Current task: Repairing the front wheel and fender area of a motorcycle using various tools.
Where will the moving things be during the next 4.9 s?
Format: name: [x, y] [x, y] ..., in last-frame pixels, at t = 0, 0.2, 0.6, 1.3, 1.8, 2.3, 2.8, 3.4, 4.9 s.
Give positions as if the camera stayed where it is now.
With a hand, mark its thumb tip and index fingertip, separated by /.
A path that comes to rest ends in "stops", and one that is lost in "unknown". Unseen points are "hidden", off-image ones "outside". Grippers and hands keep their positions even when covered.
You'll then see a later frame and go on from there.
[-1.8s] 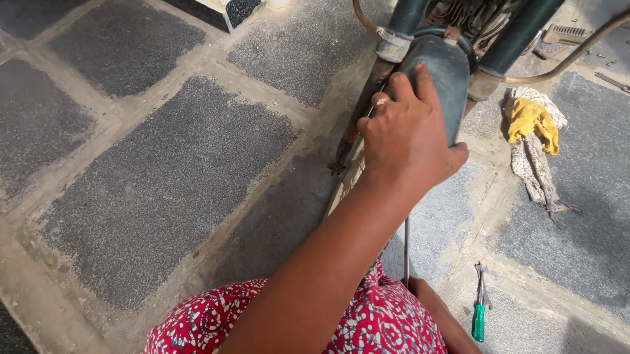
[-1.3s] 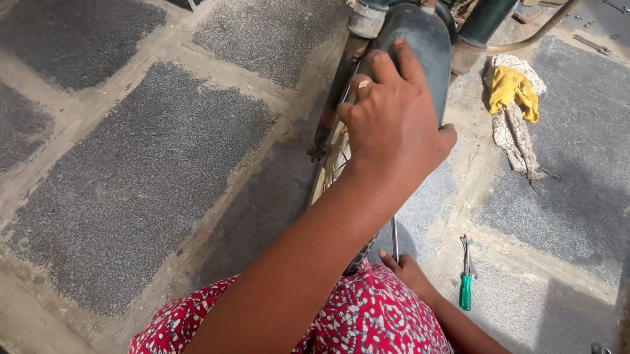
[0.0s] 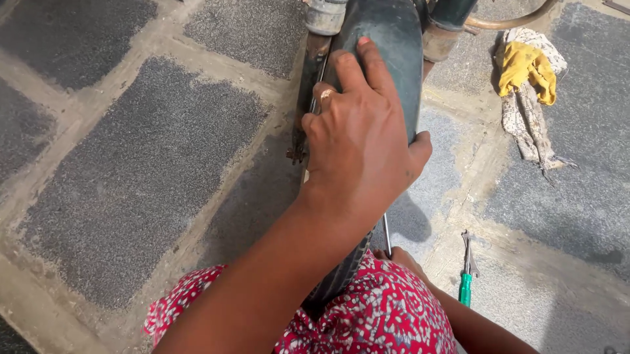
long silver offset ring spanner: [387, 234] [380, 233] hidden hidden hidden [437, 140] [418, 170] [422, 188] [403, 166]
left hand: [425, 138]/[360, 42] [427, 141]/[361, 48] [425, 138]/[356, 38] [391, 145]/[329, 40] [370, 144]/[314, 35] [387, 142]/[326, 37] [303, 189]/[283, 165] [301, 193]/[311, 198] [290, 170]/[294, 172]
right hand: [378, 252]/[389, 267] [373, 249]/[382, 261] [371, 217]/[378, 225] [372, 194]/[379, 194] [406, 118]/[412, 111] [453, 119]/[471, 122] [451, 165]/[458, 163] [424, 195]/[443, 191] [457, 148]/[437, 176]

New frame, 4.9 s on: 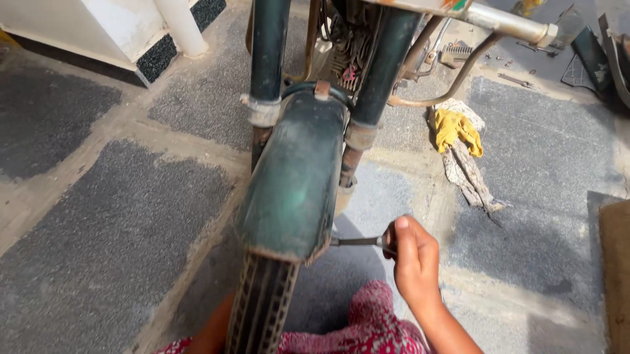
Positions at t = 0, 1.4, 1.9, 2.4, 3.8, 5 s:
long silver offset ring spanner: [364, 241] [319, 251] [358, 270] hidden [329, 257] [332, 262]
yellow and black pliers: hidden hidden hidden outside [441, 331] [442, 261]
left hand: [259, 244]/[263, 244] [392, 265]/[398, 258] [386, 334]/[389, 313] [388, 258]/[396, 253] [400, 274]/[401, 267] [459, 258]/[428, 242]
right hand: [406, 221]/[394, 247] outside unknown

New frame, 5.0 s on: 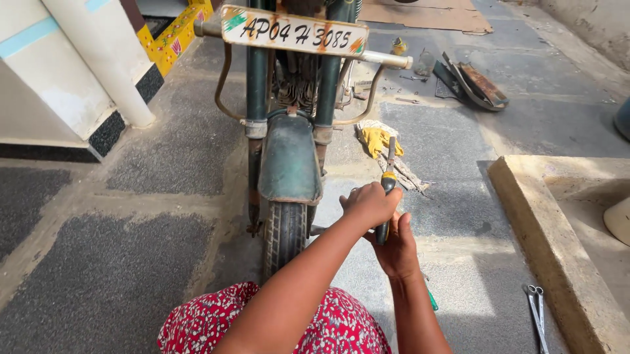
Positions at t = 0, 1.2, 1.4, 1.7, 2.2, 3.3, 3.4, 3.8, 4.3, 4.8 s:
long silver offset ring spanner: [321, 231] [357, 228] [355, 231] [351, 229] [345, 227] [350, 226] stops
yellow and black pliers: [388, 187] [157, 282] [169, 280] [202, 259] [226, 269] [236, 262] [237, 262] [242, 255] [252, 256] [248, 260]
left hand: [399, 191]/[379, 196] [165, 285]/[170, 283] [178, 282]/[180, 279] [201, 273]/[206, 268] [220, 289]/[226, 289] [238, 272]/[243, 272] [239, 274]/[243, 274] [245, 260]/[243, 269] [262, 260]/[264, 268] [256, 269]/[258, 273]
right hand: [409, 214]/[373, 198] [399, 234]/[401, 208] [395, 235]/[398, 211] [388, 232]/[386, 211] [377, 231]/[379, 210] [378, 226]/[382, 211] [378, 226]/[382, 211] [373, 225]/[382, 211] stops

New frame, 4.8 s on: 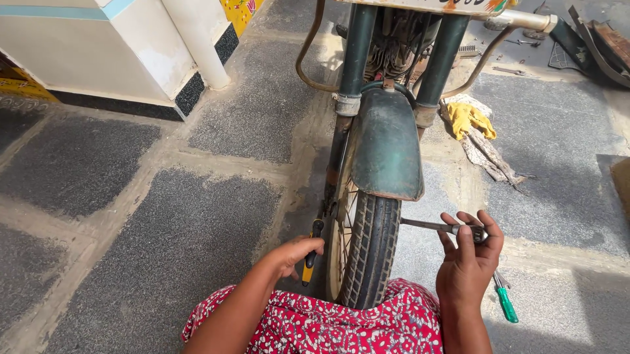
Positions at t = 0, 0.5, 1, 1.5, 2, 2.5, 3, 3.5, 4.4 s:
left hand: [322, 249]/[322, 252] [325, 243]/[321, 241] [321, 237]/[328, 248] [322, 243]/[323, 238] [317, 232]/[314, 245] [328, 249]/[333, 249] [330, 249]/[322, 247] [326, 254]/[335, 253] [314, 252]/[313, 246]

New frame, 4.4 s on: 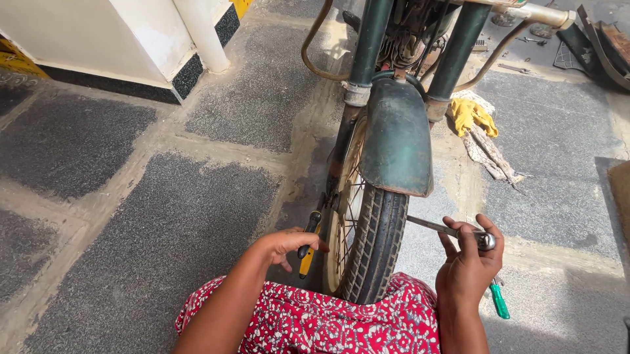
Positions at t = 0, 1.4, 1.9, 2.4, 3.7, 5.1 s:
long silver offset ring spanner: [445, 229] [445, 232] [421, 239] [406, 254] [418, 170] [399, 278]
yellow and black pliers: [311, 232] [316, 232] [316, 231] [316, 231] [319, 222] [311, 228]
left hand: [317, 245]/[314, 239] [323, 244]/[321, 251] [325, 245]/[322, 253] [325, 244]/[321, 255] [321, 238]/[327, 229] [320, 242]/[314, 249]
right hand: [464, 226]/[481, 218] [486, 225]/[471, 225] [434, 256]/[444, 274] [419, 284]/[423, 308] [428, 157]/[425, 153] [420, 347]/[421, 333]

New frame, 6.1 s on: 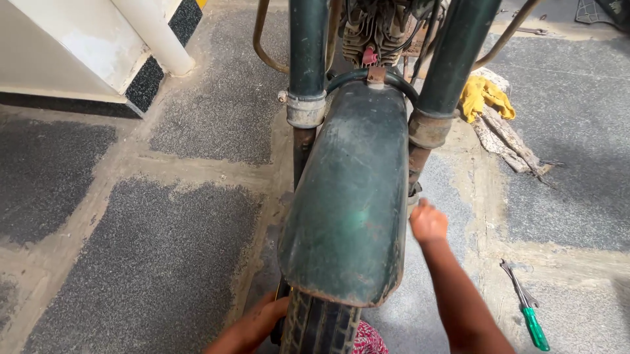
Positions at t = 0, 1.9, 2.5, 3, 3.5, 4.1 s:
long silver offset ring spanner: [415, 200] hidden [420, 202] [439, 263] [389, 313] hidden
yellow and black pliers: [282, 292] [281, 273] [269, 293] [275, 272] [273, 270] [273, 290]
left hand: [274, 316]/[288, 295] [288, 296]/[289, 298] [277, 286]/[283, 287] [284, 293]/[297, 301] [280, 288]/[283, 295] [287, 295]/[304, 295]

